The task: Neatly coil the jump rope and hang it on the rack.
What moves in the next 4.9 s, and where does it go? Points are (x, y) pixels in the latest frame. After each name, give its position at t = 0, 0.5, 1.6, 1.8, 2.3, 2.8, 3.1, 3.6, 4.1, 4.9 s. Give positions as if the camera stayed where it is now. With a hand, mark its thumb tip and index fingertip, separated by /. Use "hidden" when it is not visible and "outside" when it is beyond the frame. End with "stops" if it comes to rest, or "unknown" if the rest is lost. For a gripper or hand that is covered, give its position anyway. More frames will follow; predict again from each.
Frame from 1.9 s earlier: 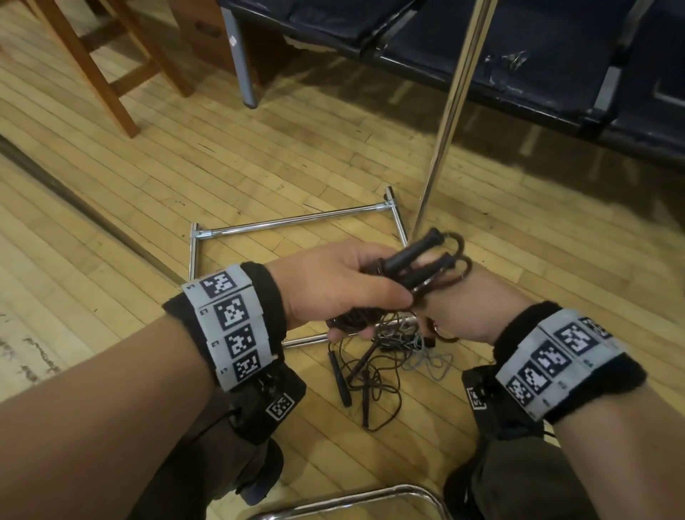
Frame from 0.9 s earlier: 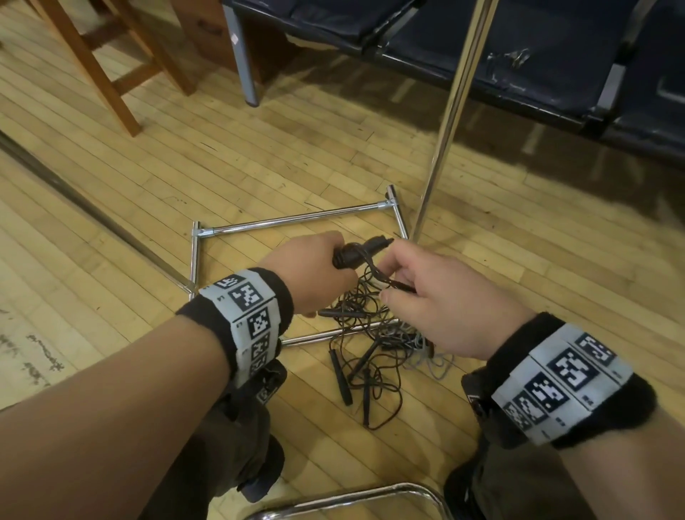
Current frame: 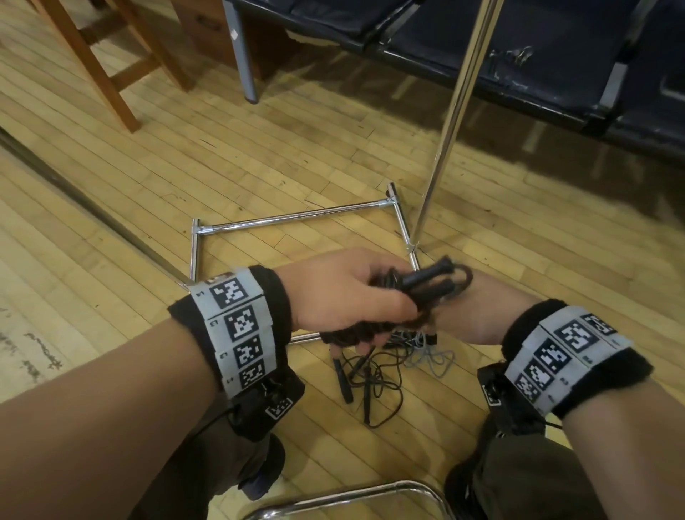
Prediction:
first black jump rope: (398, 300) (393, 350) (380, 272) (383, 272) (379, 294) (373, 303) (382, 293) (389, 294) (390, 297) (381, 293)
left hand: (415, 308)/(423, 309) (382, 371)/(382, 360) (401, 276)/(386, 280) (402, 269)/(387, 277) (398, 274)/(382, 288) (410, 288)/(384, 287) (405, 297)/(392, 274) (411, 308)/(399, 278) (410, 318)/(394, 282) (406, 311)/(387, 276)
right hand: (400, 314)/(393, 316) (408, 314)/(376, 317) (403, 268)/(381, 263) (407, 271)/(385, 260) (407, 272)/(385, 260) (415, 262)/(382, 253) (415, 276)/(387, 262) (407, 272)/(393, 269) (399, 273)/(386, 272) (395, 276)/(380, 272)

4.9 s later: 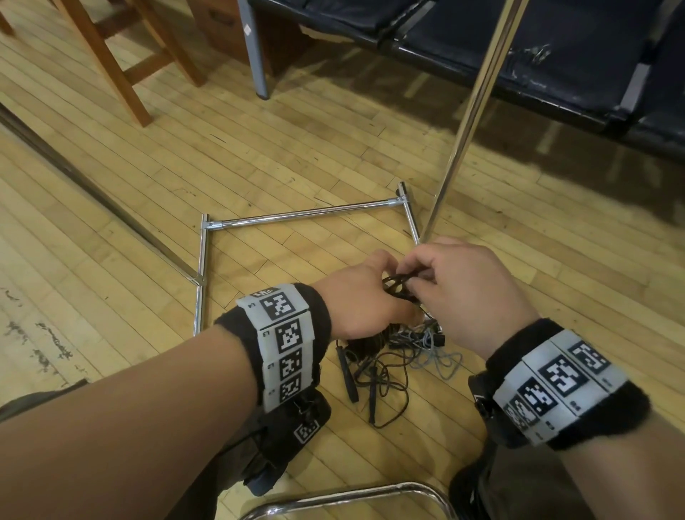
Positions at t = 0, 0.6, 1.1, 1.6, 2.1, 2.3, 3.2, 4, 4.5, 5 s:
first black jump rope: (394, 294) (394, 292) (395, 292) (403, 292) (407, 276) (415, 276) (414, 278) (410, 272) (424, 271) (436, 267)
left hand: (420, 312)/(399, 277) (428, 319)/(414, 276) (423, 316)/(408, 280) (423, 316)/(421, 276) (428, 299)/(432, 246) (436, 297)/(440, 248) (429, 296)/(415, 261) (426, 289)/(402, 258) (438, 299)/(423, 262) (433, 302)/(435, 251)
right hand: (409, 277)/(394, 272) (414, 281)/(410, 279) (416, 277)/(401, 272) (423, 276)/(407, 265) (434, 239)/(416, 253) (442, 217)/(420, 240) (417, 252)/(414, 257) (421, 237)/(406, 252) (444, 221)/(427, 240) (456, 218)/(451, 225)

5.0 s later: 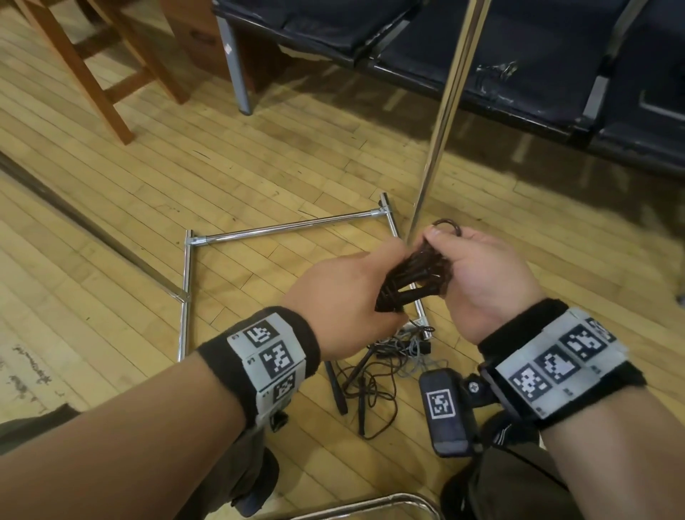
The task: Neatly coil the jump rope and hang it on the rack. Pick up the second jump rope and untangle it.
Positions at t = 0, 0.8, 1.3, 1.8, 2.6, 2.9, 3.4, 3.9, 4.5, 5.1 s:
first black jump rope: (409, 279) (388, 182) hidden hidden hidden hidden hidden hidden hidden hidden
second black jump rope: (364, 358) (364, 358) (364, 358) (364, 358) (364, 358) (364, 358) (364, 358) (367, 312) (424, 313) outside
left hand: (407, 313)/(407, 263) (434, 239)/(390, 150) unknown
right hand: (426, 231)/(421, 238) (442, 90)/(403, 95) unknown

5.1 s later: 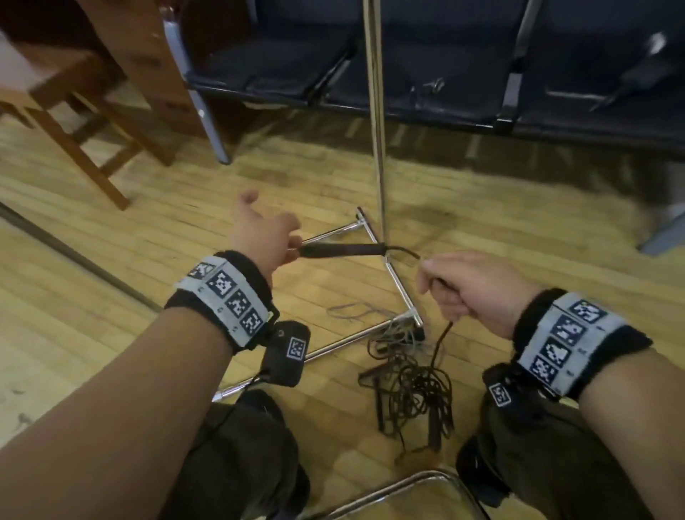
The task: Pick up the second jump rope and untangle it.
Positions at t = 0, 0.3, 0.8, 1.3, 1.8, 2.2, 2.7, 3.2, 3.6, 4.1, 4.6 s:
second black jump rope: (420, 359) (415, 285) (368, 246) (344, 248) (355, 248) (342, 228) (355, 268) (347, 230) (359, 262) (359, 270) (338, 233)
left hand: (294, 225)/(267, 198) (395, 279)/(405, 263) (260, 176)/(249, 192) (352, 265)/(364, 227) (345, 213)/(330, 234) (298, 194)/(298, 212) (366, 263)/(375, 261) (307, 193)/(313, 213) (365, 261)/(381, 241) (365, 236)/(350, 254) (313, 193)/(307, 204)
right hand: (422, 264)/(420, 292) (382, 251)/(388, 276) (388, 261)/(395, 278) (360, 248)/(365, 267) (377, 262)/(381, 275) (412, 282)/(418, 295) (362, 272)/(378, 288) (400, 283)/(410, 298) (364, 277)/(378, 295) (369, 261)/(373, 285) (397, 287)/(402, 301)

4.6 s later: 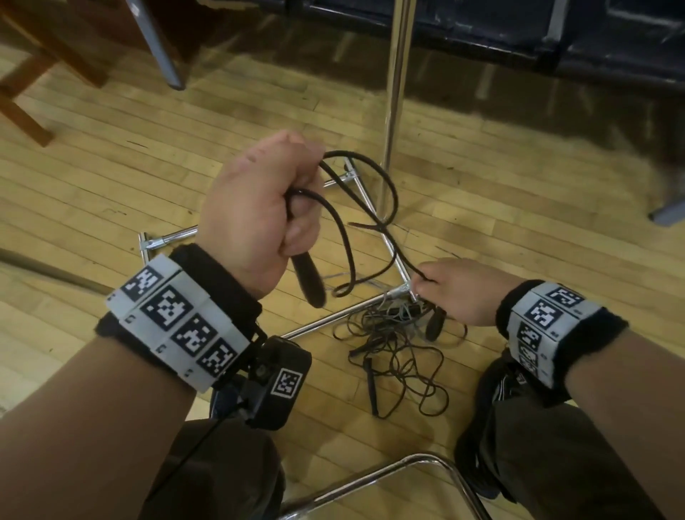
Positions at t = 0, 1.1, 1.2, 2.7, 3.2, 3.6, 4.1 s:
second black jump rope: (359, 231) (369, 265) (368, 263) (372, 278) (378, 289) (355, 230) (371, 287)
left hand: (311, 151)/(302, 172) (368, 202)/(355, 224) (365, 198)/(357, 216) (328, 215)/(336, 177) (370, 238)/(372, 247) (289, 189)/(296, 186) (345, 235)/(378, 165)
right hand: (413, 278)/(417, 295) (391, 268)/(384, 268) (391, 272)/(381, 260) (385, 254)/(408, 282) (382, 256)/(399, 278) (417, 284)/(428, 304) (383, 268)/(397, 295)

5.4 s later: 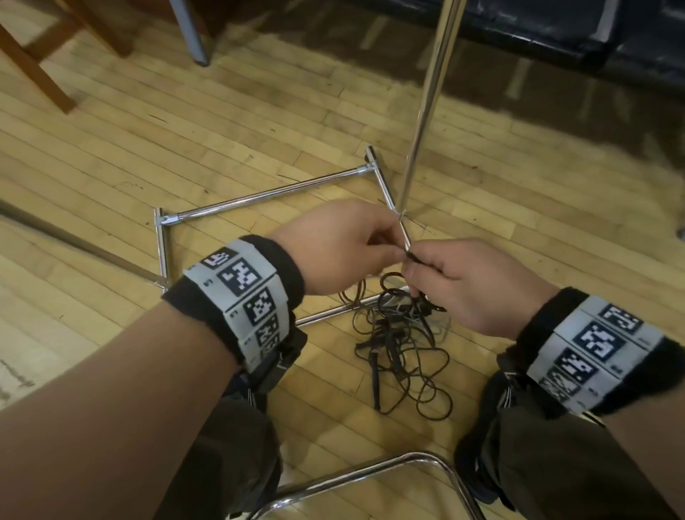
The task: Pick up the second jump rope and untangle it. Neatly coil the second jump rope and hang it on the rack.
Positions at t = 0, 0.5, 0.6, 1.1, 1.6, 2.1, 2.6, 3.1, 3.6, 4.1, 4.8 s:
second black jump rope: (391, 289) (372, 269) (397, 291) (403, 294) (397, 289) (335, 217) (389, 250) (350, 251) (348, 250) (364, 254) (370, 257)
left hand: (403, 247)/(404, 251) (349, 187)/(356, 166) (358, 204)/(366, 153) (438, 232)/(422, 251) (421, 240)/(419, 254) (275, 113)/(289, 123) (402, 236)/(432, 205) (359, 192)/(356, 207) (319, 176)/(310, 192) (366, 195)/(348, 196) (406, 142)/(388, 207)
right hand: (403, 261)/(412, 284) (426, 290)/(442, 310) (419, 269)/(427, 291) (423, 256)/(422, 276) (425, 243)/(437, 266) (427, 239)/(413, 179) (420, 224)/(402, 236) (450, 226)/(452, 254) (544, 169)/(521, 190) (445, 190)/(428, 227) (418, 217)/(398, 212)

